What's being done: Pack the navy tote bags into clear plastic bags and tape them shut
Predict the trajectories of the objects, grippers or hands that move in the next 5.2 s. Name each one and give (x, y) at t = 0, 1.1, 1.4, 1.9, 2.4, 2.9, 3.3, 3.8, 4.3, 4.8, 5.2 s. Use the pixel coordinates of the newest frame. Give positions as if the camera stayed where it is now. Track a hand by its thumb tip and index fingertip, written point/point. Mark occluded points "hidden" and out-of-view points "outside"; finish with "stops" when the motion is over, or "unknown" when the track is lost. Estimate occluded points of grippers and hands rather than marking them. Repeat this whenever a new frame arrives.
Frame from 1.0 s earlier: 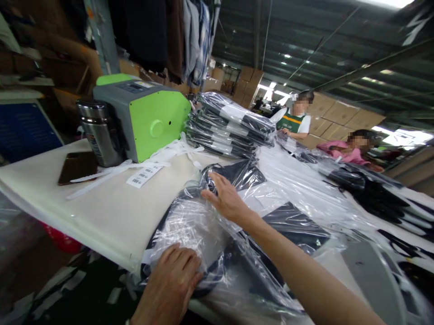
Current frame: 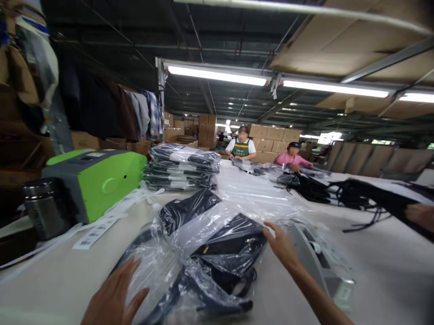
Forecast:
navy tote bags in clear plastic bag: (197, 251) (202, 258) (191, 264) (186, 263) (183, 263) (179, 262) (179, 257) (184, 250) (185, 252) (178, 256) (174, 257)
strip of clear tape: hidden hidden hidden hidden hidden hidden hidden hidden (354, 287) (308, 313) (238, 311)
left hand: (140, 290)/(137, 266) outside/(179, 300) (230, 320)/(236, 310) outside/(240, 309) outside/(236, 317) (224, 307)/(232, 287) (224, 316)/(234, 307) (219, 319)/(235, 314) (217, 322)/(233, 313) (227, 311)/(236, 307) (234, 314)/(237, 308)
right hand: (264, 230)/(262, 225) outside outside (247, 304)/(243, 285) (241, 315)/(236, 296) (237, 290)/(235, 284) (243, 305)/(237, 286) (338, 269)/(342, 279) (359, 283)/(368, 293) (317, 318)/(316, 319) (238, 305)/(242, 323)

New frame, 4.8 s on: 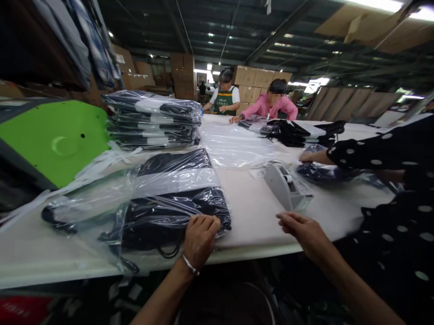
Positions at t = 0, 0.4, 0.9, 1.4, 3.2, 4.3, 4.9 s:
navy tote bags in clear plastic bag: (166, 199) (161, 200) (159, 200) (158, 201) (148, 207) (144, 204) (142, 208)
strip of clear tape: (275, 218) (222, 225) (222, 226) (220, 227) hidden hidden hidden
left hand: (214, 227)/(222, 223) (220, 227)/(222, 224) (218, 229)/(224, 220) (212, 222)/(221, 216) (51, 226)/(72, 218) (166, 253)/(173, 248) (172, 280)/(168, 277)
right hand: (282, 219)/(280, 220) (222, 221)/(226, 231) (220, 224)/(230, 232) (219, 231)/(229, 221) (205, 235)/(202, 232) (185, 245)/(178, 241) (181, 250)/(172, 245)

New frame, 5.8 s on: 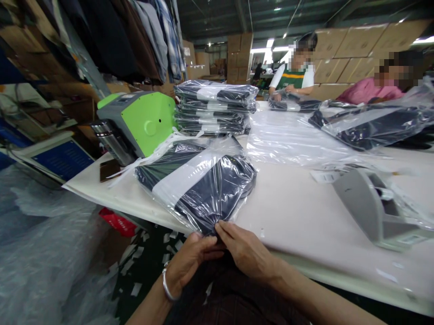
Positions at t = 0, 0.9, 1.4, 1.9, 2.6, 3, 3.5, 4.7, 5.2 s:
navy tote bags in clear plastic bag: (198, 185) hidden hidden (195, 185) (193, 187) (192, 185) (193, 188) hidden (201, 170)
strip of clear tape: hidden outside outside (429, 260) (226, 230) (228, 237) (225, 241) hidden hidden
right hand: (225, 240)/(215, 229) outside unknown

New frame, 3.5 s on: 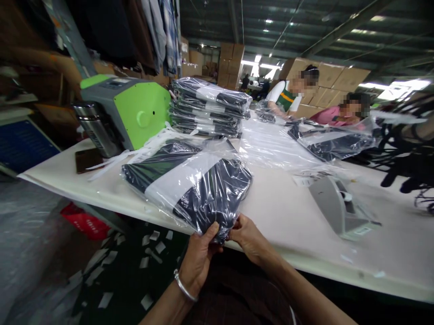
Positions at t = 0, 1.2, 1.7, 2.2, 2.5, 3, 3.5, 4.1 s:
navy tote bags in clear plastic bag: (191, 185) hidden (214, 166) (309, 101) outside (227, 73) (251, 80) (251, 80)

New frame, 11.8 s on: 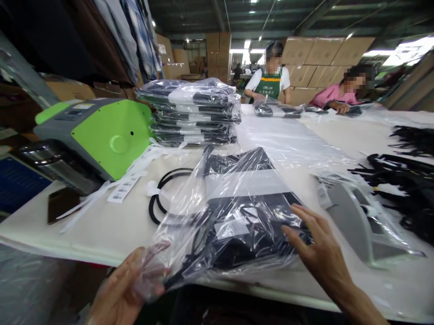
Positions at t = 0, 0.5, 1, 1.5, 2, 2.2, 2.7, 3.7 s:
navy tote bags in clear plastic bag: (237, 209) (258, 208) (259, 214) (259, 212) (259, 212) (258, 214) (256, 213) (258, 210)
small white label: (250, 215) (250, 215) (250, 215) (248, 219) (252, 206) (245, 204) (237, 234) (259, 214)
right hand: (286, 230)/(291, 209) (223, 268)/(221, 277) (261, 275)/(258, 278) (263, 281)/(260, 285) (262, 285)/(259, 288) (261, 285)/(259, 288) (261, 287)/(258, 289) (263, 284)/(260, 287)

